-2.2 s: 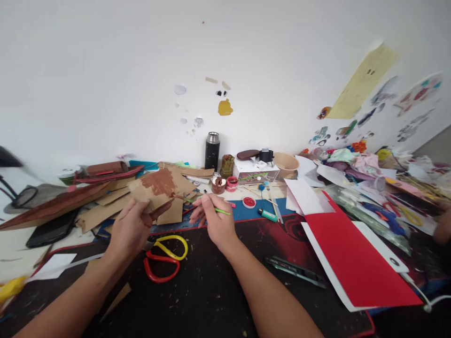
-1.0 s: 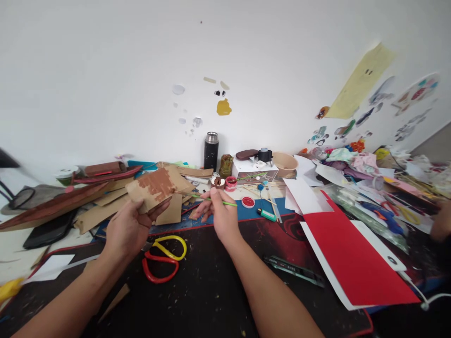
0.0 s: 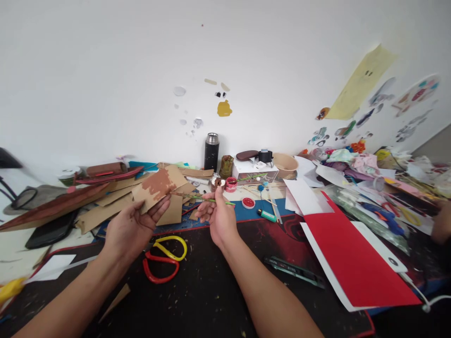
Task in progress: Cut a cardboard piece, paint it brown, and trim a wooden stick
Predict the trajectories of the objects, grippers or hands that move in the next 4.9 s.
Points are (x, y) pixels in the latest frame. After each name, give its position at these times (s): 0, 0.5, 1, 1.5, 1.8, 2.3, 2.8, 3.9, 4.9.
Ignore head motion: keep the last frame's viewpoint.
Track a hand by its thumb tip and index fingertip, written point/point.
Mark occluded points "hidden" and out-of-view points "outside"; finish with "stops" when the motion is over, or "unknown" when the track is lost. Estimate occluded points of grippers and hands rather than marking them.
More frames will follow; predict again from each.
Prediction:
cardboard piece partly painted brown: (156, 188) (156, 188) (159, 188) (167, 193) (169, 193) (170, 195) (172, 196) (157, 191) (153, 189)
left hand: (149, 199)/(154, 185) (152, 197)/(153, 181) (154, 197)/(156, 182) (159, 199)/(158, 184) (159, 198)/(160, 186) (163, 201)/(164, 199) (166, 203)/(168, 199) (146, 198)/(149, 190) (147, 196)/(149, 184)
right hand: (222, 183)/(206, 196) (220, 183)/(204, 196) (221, 183)/(208, 195) (218, 183)/(205, 195) (222, 183)/(209, 194) (215, 185)/(202, 197) (211, 187)/(199, 201) (225, 180)/(212, 193) (212, 186)/(202, 201)

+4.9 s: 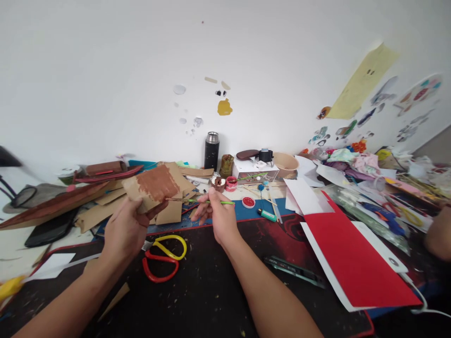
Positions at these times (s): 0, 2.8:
cardboard piece partly painted brown: (152, 188) (167, 198)
thin green paintbrush: (199, 201) (215, 188)
left hand: (146, 195)/(148, 183) (149, 219)/(147, 211)
right hand: (212, 185)/(202, 200) (232, 177)/(218, 188)

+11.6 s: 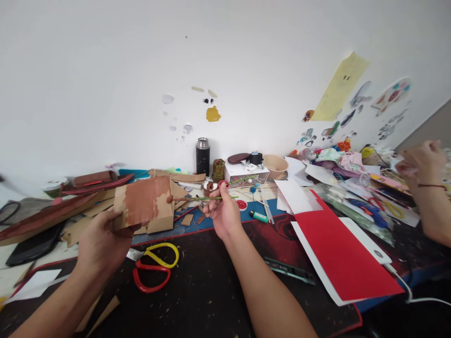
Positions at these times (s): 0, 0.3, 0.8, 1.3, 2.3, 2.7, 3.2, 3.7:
thin green paintbrush: (199, 199) (204, 194) (207, 190) (203, 193) (207, 190) (203, 193) (200, 197) (204, 191)
left hand: (127, 209)/(130, 195) (130, 211)/(133, 196) (131, 213)/(132, 205) (129, 211)/(129, 198) unknown

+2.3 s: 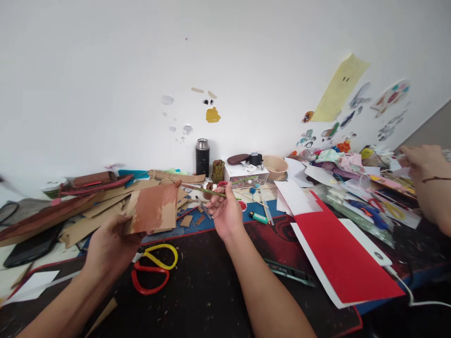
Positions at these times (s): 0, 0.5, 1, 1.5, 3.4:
thin green paintbrush: (206, 191) (202, 194) (199, 198) (204, 192) (205, 194)

